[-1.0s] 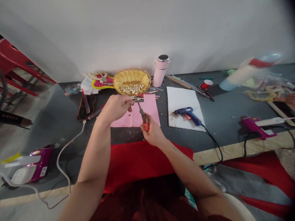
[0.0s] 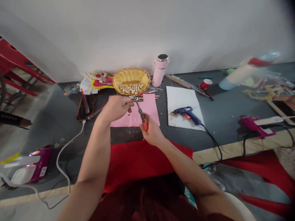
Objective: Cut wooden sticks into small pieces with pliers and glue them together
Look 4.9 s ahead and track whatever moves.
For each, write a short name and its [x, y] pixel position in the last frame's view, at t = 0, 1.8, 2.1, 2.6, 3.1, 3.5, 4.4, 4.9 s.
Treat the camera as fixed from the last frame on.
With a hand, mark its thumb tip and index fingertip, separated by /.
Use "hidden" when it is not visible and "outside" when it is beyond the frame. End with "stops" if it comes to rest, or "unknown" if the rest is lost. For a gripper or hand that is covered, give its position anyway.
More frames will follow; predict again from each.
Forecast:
red-handled cutting pliers: [142, 116] [155, 109] [160, 107] [162, 107] [159, 106] [158, 107] [156, 109] [154, 109]
thin wooden stick: [134, 102] [132, 95] [133, 98] [138, 108] [137, 108] stops
left hand: [133, 104]/[133, 110] [129, 97]/[131, 98] [132, 101]/[134, 103] [135, 109]/[137, 108] stops
right hand: [141, 126]/[141, 113] [149, 120]/[149, 118] [151, 117]/[152, 110] [153, 114]/[155, 109] [151, 115]/[152, 111] [150, 116]/[151, 111] [149, 117]/[149, 112] [148, 117]/[148, 113]

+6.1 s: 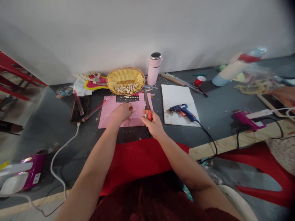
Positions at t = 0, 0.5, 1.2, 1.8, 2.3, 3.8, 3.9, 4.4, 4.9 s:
red-handled cutting pliers: [148, 107] [148, 108] [148, 107] [148, 108] [144, 110] [141, 115] stops
thin wooden stick: [133, 110] [133, 110] [133, 110] [133, 110] [129, 95] [130, 98] [129, 99] stops
left hand: [132, 111]/[132, 110] [132, 111]/[132, 110] [132, 111]/[132, 110] [133, 111]/[132, 110] [128, 98]/[128, 99] [130, 101]/[129, 100] [129, 102]/[129, 101] [125, 102]/[125, 108] [125, 103]/[127, 106]
right hand: [142, 118]/[142, 112] [142, 118]/[142, 113] [143, 117]/[143, 112] [142, 118]/[143, 113] [143, 120]/[140, 112] [140, 123]/[139, 111] stops

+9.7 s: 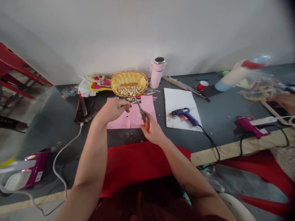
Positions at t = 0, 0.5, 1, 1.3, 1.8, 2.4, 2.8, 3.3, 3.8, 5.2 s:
right hand: [142, 126]/[143, 111] [141, 126]/[141, 114] [141, 127]/[142, 111] [141, 127]/[141, 114] [140, 127]/[140, 115] [141, 127]/[141, 113] [140, 127]/[139, 115] [142, 125]/[144, 110] stops

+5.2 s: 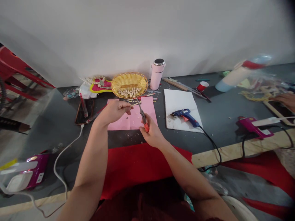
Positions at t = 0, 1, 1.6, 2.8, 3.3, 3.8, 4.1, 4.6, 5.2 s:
red-handled cutting pliers: [144, 119] [142, 120] [141, 120] [140, 119] [150, 109] [151, 107] [150, 112] [150, 115] [150, 112]
thin wooden stick: [133, 105] [129, 107] [129, 106] [128, 101] [128, 103] [127, 104] [128, 104] [127, 111] [125, 112]
left hand: [130, 108]/[133, 112] [128, 110]/[132, 114] [129, 110]/[130, 116] [126, 103]/[126, 109] [126, 106]/[126, 111] [126, 106]/[125, 112] [127, 105]/[126, 111] [127, 111]/[128, 115] [123, 116]/[125, 113]
right hand: [141, 127]/[142, 113] [141, 128]/[141, 112] [140, 129]/[140, 115] [142, 126]/[140, 119] [147, 118]/[149, 111] [148, 119]/[152, 107] [149, 121]/[152, 111] [150, 121]/[150, 113] [141, 116]/[138, 115]

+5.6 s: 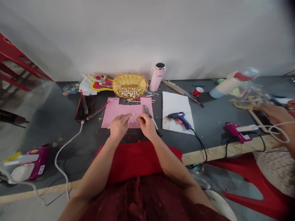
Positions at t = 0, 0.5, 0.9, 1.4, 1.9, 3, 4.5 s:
left hand: [128, 119]/[131, 114] [135, 121]/[135, 119] stops

